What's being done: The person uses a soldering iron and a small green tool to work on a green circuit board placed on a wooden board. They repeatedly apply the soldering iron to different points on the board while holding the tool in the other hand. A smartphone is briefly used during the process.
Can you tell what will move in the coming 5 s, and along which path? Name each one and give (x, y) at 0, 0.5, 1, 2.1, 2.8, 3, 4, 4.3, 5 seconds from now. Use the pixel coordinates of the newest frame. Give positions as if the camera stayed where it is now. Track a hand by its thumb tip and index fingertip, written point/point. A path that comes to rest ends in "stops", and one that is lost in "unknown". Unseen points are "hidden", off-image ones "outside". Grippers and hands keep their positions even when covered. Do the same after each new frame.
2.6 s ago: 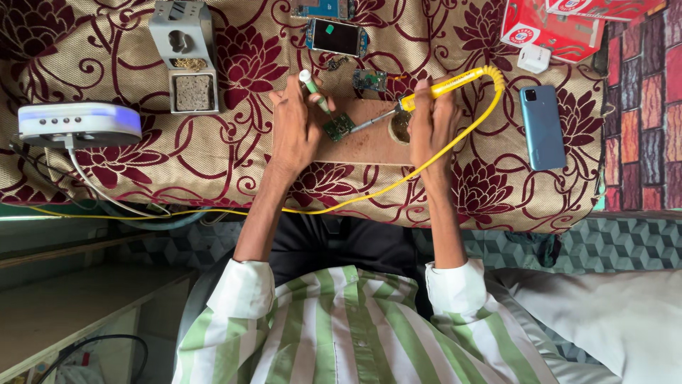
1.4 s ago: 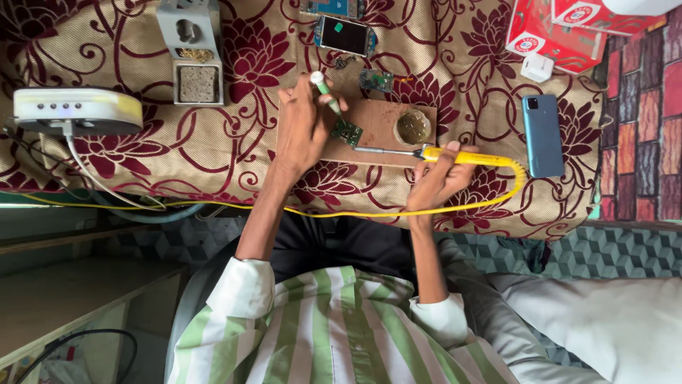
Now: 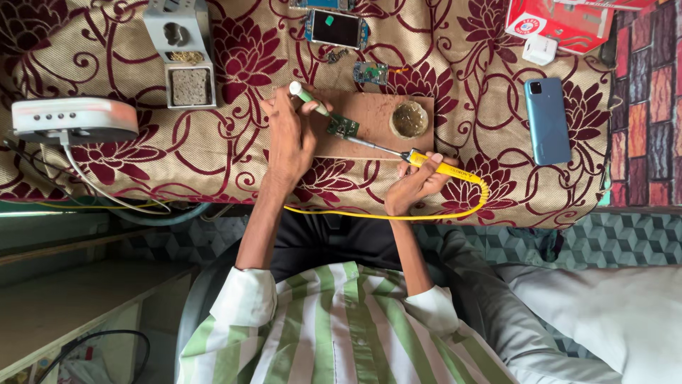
yellow soldering iron: (420, 160) (418, 159) (410, 156) (406, 150) (403, 149) (402, 148) (402, 149) (406, 148) (408, 153)
green and white screwdriver: (310, 100) (312, 98) (312, 101) (310, 122) (324, 121) stops
left hand: (300, 117)/(306, 97) (302, 116)/(305, 99) (298, 115)/(305, 102) (290, 144)/(312, 139) (289, 206)/(307, 187) (286, 205)/(302, 189) (290, 221)/(303, 213) (289, 235)/(301, 224) (317, 146)/(339, 123)
right hand: (440, 157)/(431, 157) (436, 154)/(428, 157) (424, 148)/(420, 158) (411, 140)/(412, 150) (409, 138)/(410, 149) (409, 140)/(409, 149) (410, 138)/(411, 148) (412, 139)/(413, 148) (412, 144)/(413, 152)

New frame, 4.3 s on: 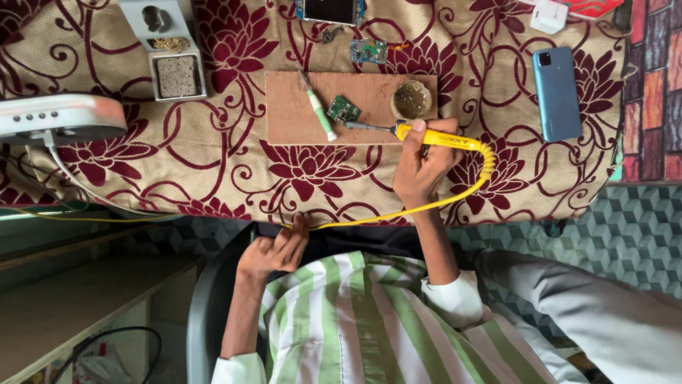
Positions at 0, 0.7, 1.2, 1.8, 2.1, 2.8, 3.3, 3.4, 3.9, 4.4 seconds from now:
yellow soldering iron: (409, 132) (412, 138) (413, 141) (489, 146) (501, 142) (486, 133) stops
small green circuit board: (343, 110) (343, 110) (343, 110) (343, 110) (343, 110) (343, 136) (338, 57) (337, 39) outside outside
small tangle of solder wire: (331, 34) (331, 34) (331, 34) (331, 34) (331, 34) (331, 34) (331, 34) (331, 34) (331, 34) (354, 47)
left hand: (290, 229)/(302, 217) (312, 135)/(334, 108) (302, 142)/(323, 107) (322, 156)/(323, 125) (314, 158)/(304, 141) (346, 153)/(339, 131) (339, 85)/(356, 86) (362, 32)/(355, 20) (333, 42)/(315, 23) (326, 58)/(352, 49)
right hand: (415, 122)/(417, 132) (415, 127)/(418, 136) (419, 135)/(422, 143) (516, 162)/(499, 154) (533, 154)/(513, 147) (515, 138)/(494, 139) (519, 141)/(500, 140) (519, 140)/(501, 139) (517, 141)/(501, 137) (513, 143)/(496, 142)

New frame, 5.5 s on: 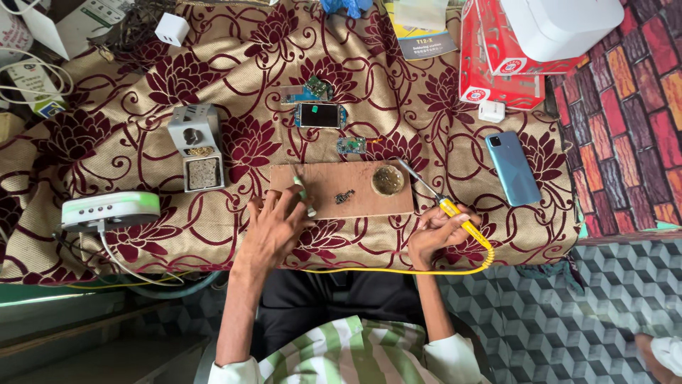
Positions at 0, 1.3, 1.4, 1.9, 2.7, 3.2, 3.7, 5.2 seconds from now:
green and white screwdriver: (302, 192) (327, 199) (319, 200) (306, 209) (306, 197) (307, 190) (307, 190) hidden
small tangle of solder wire: (344, 196) (344, 196) (344, 196) (344, 196) (345, 187) (365, 155) stops
blue and grey phone circuit panel: (302, 94) (302, 94) (302, 94) (302, 94) (302, 94) (302, 94) hidden (335, 187)
left hand: (309, 226)/(304, 202) (329, 203)/(331, 196) (322, 201)/(321, 197) (299, 213)/(304, 207) (326, 193)/(336, 182) (294, 138)/(310, 107) (301, 93)/(307, 80) (313, 196)/(309, 174)

